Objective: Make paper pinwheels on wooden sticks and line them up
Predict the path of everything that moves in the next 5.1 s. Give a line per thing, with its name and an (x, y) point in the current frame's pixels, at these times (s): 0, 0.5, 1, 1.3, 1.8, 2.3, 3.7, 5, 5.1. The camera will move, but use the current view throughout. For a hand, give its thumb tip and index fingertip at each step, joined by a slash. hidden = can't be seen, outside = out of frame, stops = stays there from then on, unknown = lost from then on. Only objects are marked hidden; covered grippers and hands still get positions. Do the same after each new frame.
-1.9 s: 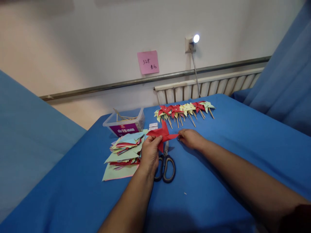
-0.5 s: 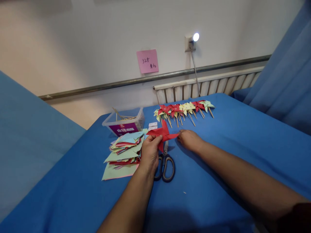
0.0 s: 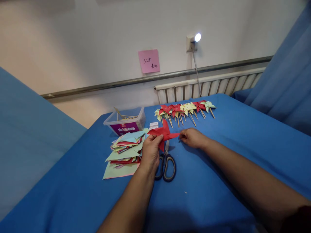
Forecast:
left hand: (164, 135)/(161, 136) (164, 135)/(161, 137) (165, 136)/(162, 137) (165, 136)/(162, 137) (167, 136)/(163, 139) (170, 137)/(166, 138) (170, 138)/(167, 138) (170, 138)/(169, 137) (171, 138)/(169, 137)
right hand: (182, 140)/(180, 141) (180, 141)/(180, 143) (182, 140)/(182, 143) (183, 138)/(183, 140) (171, 137)/(169, 138) (173, 136)/(171, 138) stops

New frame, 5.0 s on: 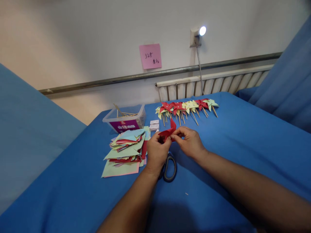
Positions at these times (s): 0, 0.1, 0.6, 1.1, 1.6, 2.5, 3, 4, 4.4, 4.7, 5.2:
left hand: (171, 137)/(169, 136) (172, 137)/(170, 135) (172, 136)/(168, 135) (173, 137)/(169, 137) (173, 137)/(168, 138) (171, 136)/(166, 139) (170, 135)/(166, 139) (170, 135)/(166, 134) (173, 139)/(173, 132) (176, 141)/(173, 130) (177, 141)/(175, 130)

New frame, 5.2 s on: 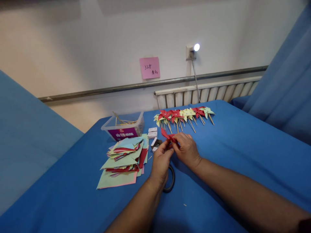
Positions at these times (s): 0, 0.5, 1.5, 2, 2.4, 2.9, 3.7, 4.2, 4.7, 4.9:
red paper pinwheel: (169, 137) (169, 137) (165, 142) (165, 144) (166, 146) (170, 145) (171, 151) (163, 155) (164, 154) (167, 155)
left hand: (175, 149)/(174, 138) (176, 149)/(174, 139) (169, 143)/(169, 143) (171, 144)/(170, 146) (172, 146)/(170, 148) (172, 146)/(171, 148) (171, 150)/(169, 154) (172, 154)/(168, 159) stops
right hand: (175, 141)/(172, 142) (173, 141)/(172, 142) (170, 146)/(167, 143) (171, 146)/(169, 147) (171, 145)/(171, 148) (182, 136)/(180, 132) (165, 124)/(162, 122) (127, 130)/(128, 129) (124, 123)/(126, 124) (129, 118)/(128, 117)

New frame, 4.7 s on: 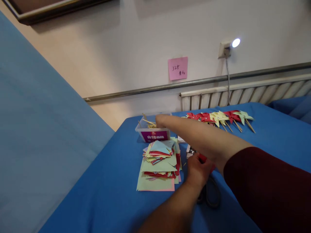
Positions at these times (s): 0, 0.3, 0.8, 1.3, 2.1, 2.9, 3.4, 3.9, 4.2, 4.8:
red paper pinwheel: (203, 159) (207, 160) (206, 153) (198, 148) (199, 148) (201, 148) stops
wooden stick: hidden (157, 111) (216, 142) (215, 165) (223, 178) (223, 179) (223, 177) (221, 174) stops
left hand: (214, 160)/(208, 163) (213, 158)/(208, 164) (209, 152)/(206, 157) (202, 148)/(199, 149) (202, 148)/(199, 149) (203, 149)/(201, 152) (206, 150)/(204, 153) (207, 151)/(204, 155) (207, 151)/(205, 155) (206, 150)/(204, 152)
right hand: (154, 122)/(156, 122) (159, 117)/(158, 116) (213, 135)/(203, 133) (210, 156)/(206, 158) (209, 162)/(209, 163) (214, 166)/(208, 158) (212, 161)/(204, 152) (211, 159)/(211, 157) (212, 158)/(210, 157) (212, 159)/(208, 155)

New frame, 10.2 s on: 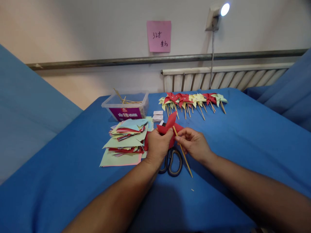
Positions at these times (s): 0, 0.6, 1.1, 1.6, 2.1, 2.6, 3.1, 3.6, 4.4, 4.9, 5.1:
red paper pinwheel: (171, 128) (171, 128) (172, 127) (172, 126) (171, 126) (178, 130) (178, 131) (177, 131) (177, 130) stops
wooden stick: (183, 151) (183, 151) (180, 151) (180, 150) (179, 151) (180, 159) (179, 160) (178, 159) (179, 160) (179, 157) (179, 157)
left hand: (173, 129)/(171, 133) (174, 129)/(171, 133) (175, 129)/(172, 134) (176, 129)/(175, 133) (175, 129)/(173, 131) (183, 135)/(180, 135) (183, 134)/(181, 135) (182, 134)/(179, 133) stops
right hand: (175, 137)/(178, 138) (174, 137)/(179, 139) (174, 136)/(179, 142) (175, 135)/(179, 141) (174, 135)/(178, 142) (181, 130)/(182, 133) (180, 130)/(182, 134) (180, 130)/(182, 134) (180, 131)/(181, 134) stops

